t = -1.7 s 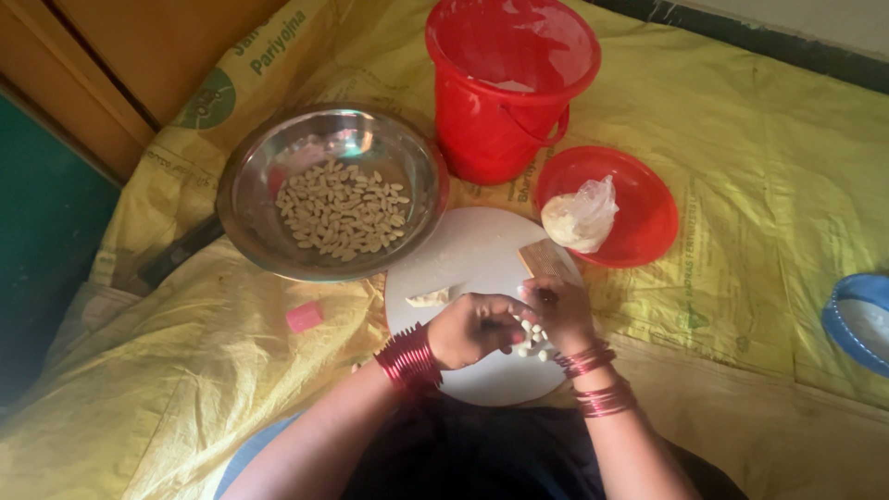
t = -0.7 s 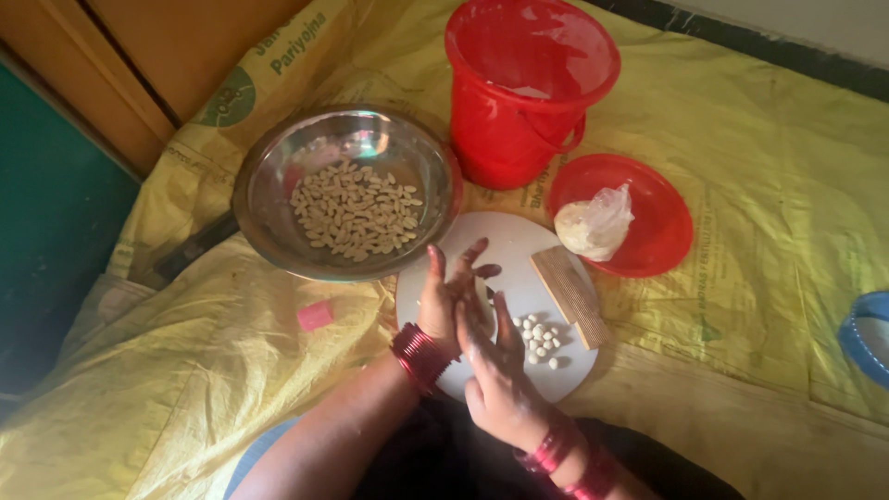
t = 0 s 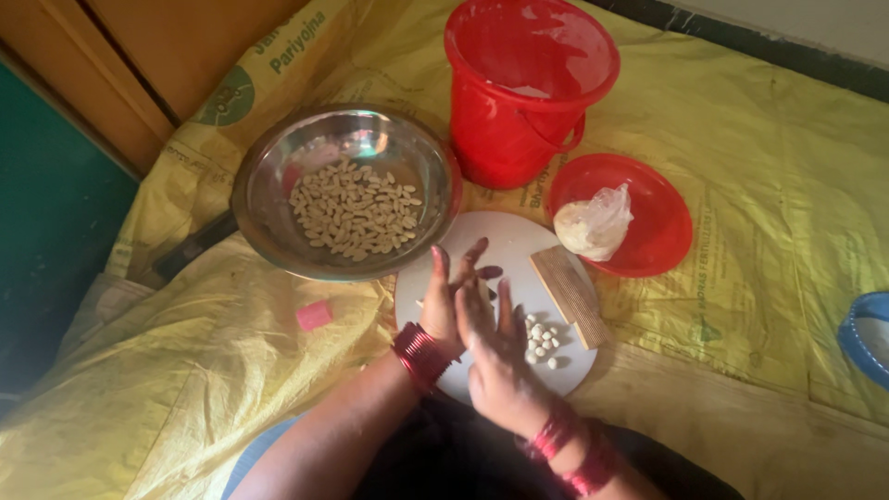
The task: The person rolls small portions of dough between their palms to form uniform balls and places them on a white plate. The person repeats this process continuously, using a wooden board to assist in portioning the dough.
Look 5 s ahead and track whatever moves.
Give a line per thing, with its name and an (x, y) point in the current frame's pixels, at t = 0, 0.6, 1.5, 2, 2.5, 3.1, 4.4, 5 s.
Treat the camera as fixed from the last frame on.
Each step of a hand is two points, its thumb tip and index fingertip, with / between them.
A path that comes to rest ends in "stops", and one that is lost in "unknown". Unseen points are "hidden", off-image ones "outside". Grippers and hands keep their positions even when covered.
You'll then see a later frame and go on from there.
dough strip: (482, 290) (468, 304) (452, 321) (469, 353) (475, 322) (481, 290) (469, 289) (457, 320)
small dough ball: hidden (465, 308) (523, 323) hidden hidden hidden hidden hidden
small dough ball: hidden hidden hidden hidden (496, 325) (472, 317) hidden (513, 296)
left hand: (424, 250)/(481, 241) (415, 249)/(474, 240) (462, 294)/(471, 276) (491, 340)/(498, 286) (484, 324)/(486, 325) (448, 250)/(500, 256) (416, 241)/(477, 238) (467, 282)/(473, 270)
right hand: (481, 362)/(468, 293) (485, 357)/(473, 293) (529, 320)/(529, 316) (491, 346)/(482, 320) (497, 329)/(500, 325) (485, 328)/(484, 312) (469, 364)/(457, 295) (510, 302)/(516, 293)

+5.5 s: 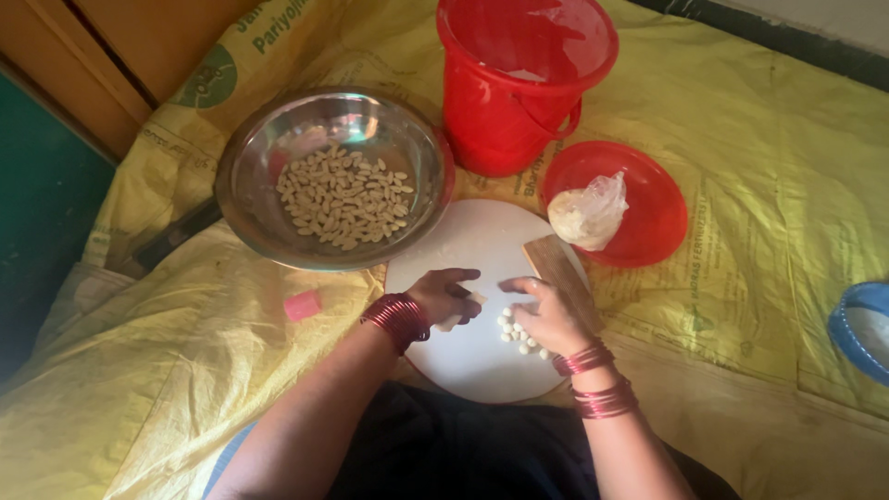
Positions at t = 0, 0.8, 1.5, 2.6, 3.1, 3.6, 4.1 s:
dough strip: (457, 312) (494, 315) (466, 272) (467, 280) (451, 299) (474, 309) hidden
left hand: (474, 311)/(478, 277) (489, 330)/(511, 299) (410, 232)/(470, 228) (415, 237)/(469, 231) (457, 284)/(473, 267) (484, 307)/(484, 284) (491, 314)/(496, 274)
right hand: (518, 313)/(506, 293) (516, 287)/(515, 281) (479, 334)/(462, 280) (461, 338)/(456, 293) (546, 281)/(555, 281) (529, 308)/(517, 291) (502, 312)/(495, 307)

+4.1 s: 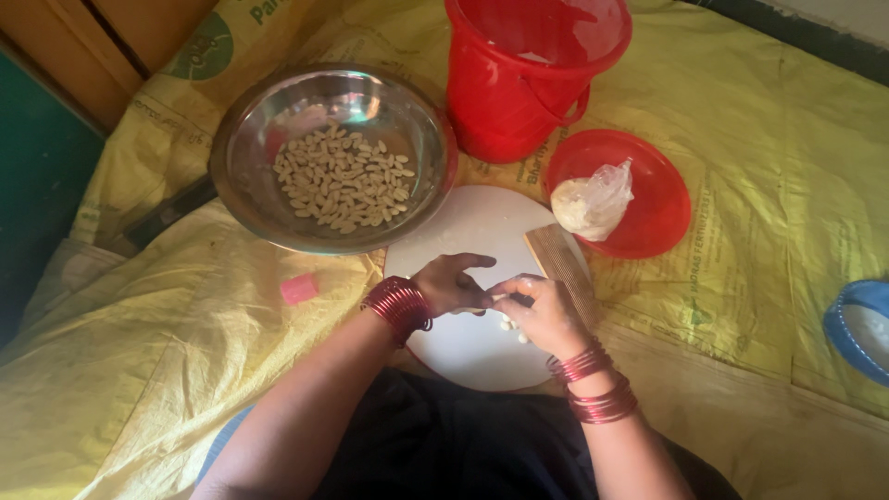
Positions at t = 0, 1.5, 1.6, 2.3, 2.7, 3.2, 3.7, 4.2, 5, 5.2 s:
dough strip: hidden (466, 268) (471, 262) (482, 293) (497, 289) (478, 280) (476, 276) (474, 272) (450, 285) (457, 288)
left hand: (488, 305)/(493, 266) (409, 221)/(467, 218) (413, 225)/(474, 221) (467, 251)/(488, 224) (483, 267)/(499, 228) (435, 232)/(483, 225) (416, 230)/(476, 224) (409, 222)/(469, 215) (460, 261)/(467, 245) (452, 269)/(462, 261)
right hand: (499, 303)/(492, 298) (466, 350)/(450, 283) (476, 337)/(468, 269) (503, 294)/(500, 291) (512, 283)/(511, 285) (497, 296)/(493, 285) (457, 315)/(471, 258) (447, 325)/(458, 266) (529, 270)/(539, 265) (540, 293)/(541, 287)

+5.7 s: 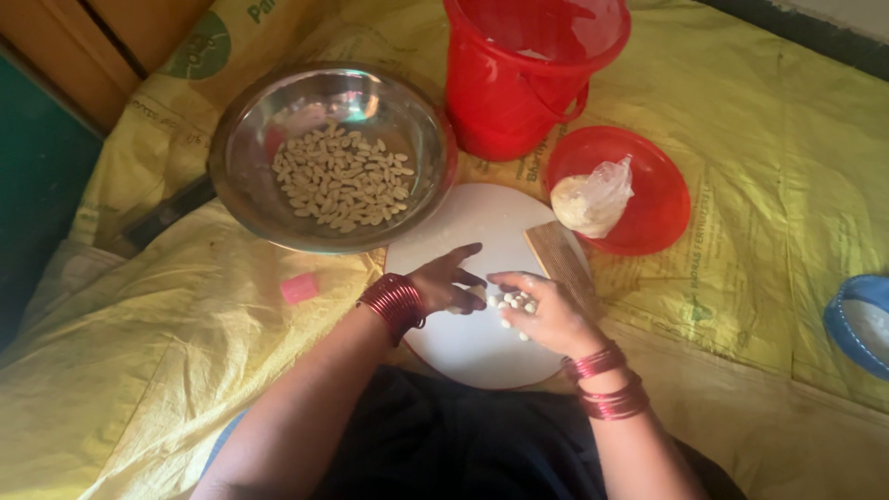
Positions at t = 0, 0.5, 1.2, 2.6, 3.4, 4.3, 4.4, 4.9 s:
dough strip: (474, 294) (482, 297) (478, 279) (472, 262) (464, 271) (451, 260) (448, 255) (454, 279)
small dough ball: hidden hidden (499, 286) hidden hidden hidden (435, 284) (467, 288)
left hand: (477, 306)/(477, 246) (481, 301)/(497, 273) (475, 263)/(485, 283) (413, 214)/(479, 223) (411, 220)/(461, 217) (400, 218)/(450, 213) (392, 216)/(444, 210) (447, 240)/(459, 236)
right hand: (503, 312)/(496, 283) (494, 303)/(495, 295) (509, 303)/(504, 269) (455, 337)/(456, 295) (464, 338)/(450, 266) (461, 348)/(445, 280) (462, 343)/(445, 276) (471, 294)/(473, 276)

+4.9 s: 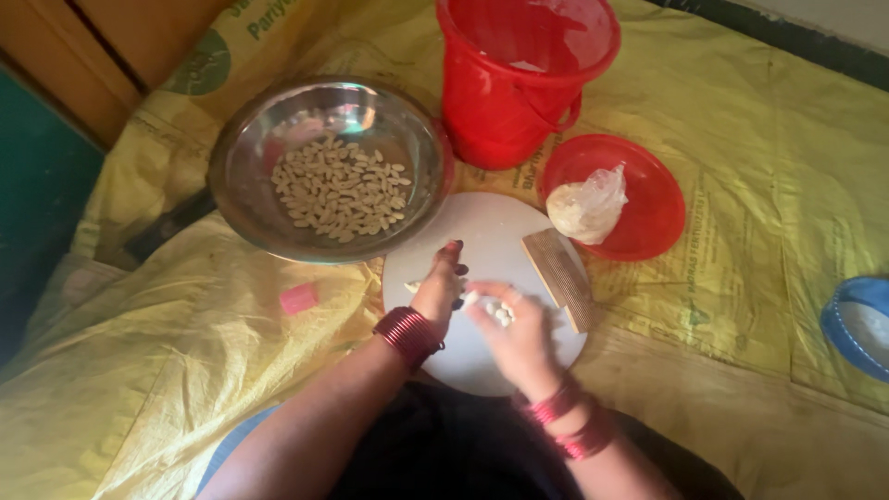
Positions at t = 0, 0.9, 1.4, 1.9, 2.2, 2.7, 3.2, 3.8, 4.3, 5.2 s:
dough strip: (457, 287) (477, 305) (480, 311) (494, 306) (487, 296) (476, 279) (474, 285) (484, 281) (485, 286) (468, 273)
small dough ball: hidden hidden hidden hidden (528, 286) (459, 310) (450, 306) (461, 313) hidden hidden
left hand: (450, 249)/(461, 244) (479, 296)/(479, 273) (489, 305)/(497, 279) (501, 328)/(517, 286) (478, 293)/(505, 288) (423, 234)/(482, 227) (426, 239)/(481, 235) (417, 236)/(495, 239) (412, 235)/(489, 235) (401, 231)/(473, 224)
right hand: (475, 303)/(476, 286) (515, 310)/(506, 285) (498, 306)/(494, 297) (513, 295)/(512, 290) (536, 286)/(523, 275) (476, 326)/(466, 306) (474, 350)/(458, 294) (464, 321)/(466, 307) (471, 345)/(456, 281) (474, 370)/(452, 297)

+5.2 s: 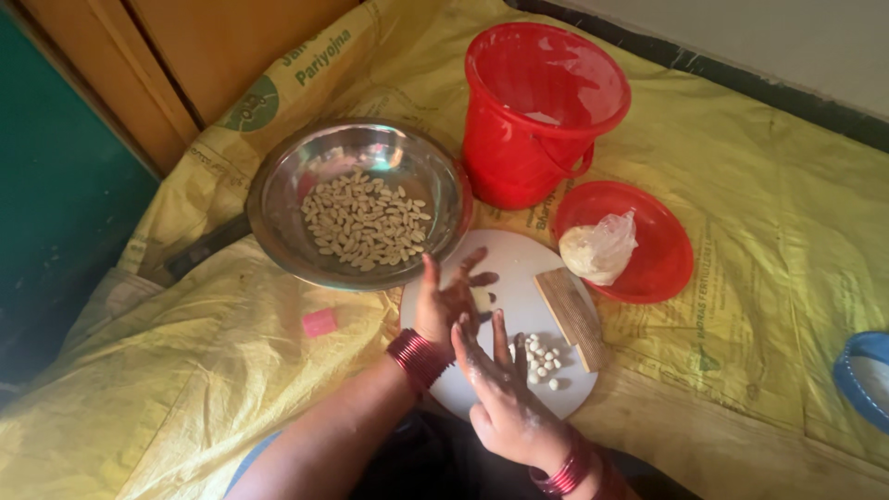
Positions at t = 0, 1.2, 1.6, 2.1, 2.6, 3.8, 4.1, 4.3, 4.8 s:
dough strip: (481, 299) (474, 315) (471, 312) (466, 309) (462, 306) (480, 313) (483, 322) (484, 334) (486, 323)
small dough ball: hidden (497, 331) (516, 327) (523, 339) hidden hidden hidden hidden hidden
left hand: (420, 256)/(487, 253) (473, 270)/(504, 283) (509, 328)/(507, 325) (510, 338)/(513, 343) (470, 283)/(479, 301) (483, 296)/(495, 273) (477, 278)/(499, 268) (483, 285)/(502, 266) (492, 295)/(497, 263)
right hand: (484, 393)/(466, 320) (490, 339)/(508, 306) (507, 329)/(515, 311) (529, 344)/(530, 334) (546, 324)/(547, 322) (527, 311)/(521, 302) (496, 338)/(496, 301) (487, 342)/(488, 320) (504, 332)/(501, 321)

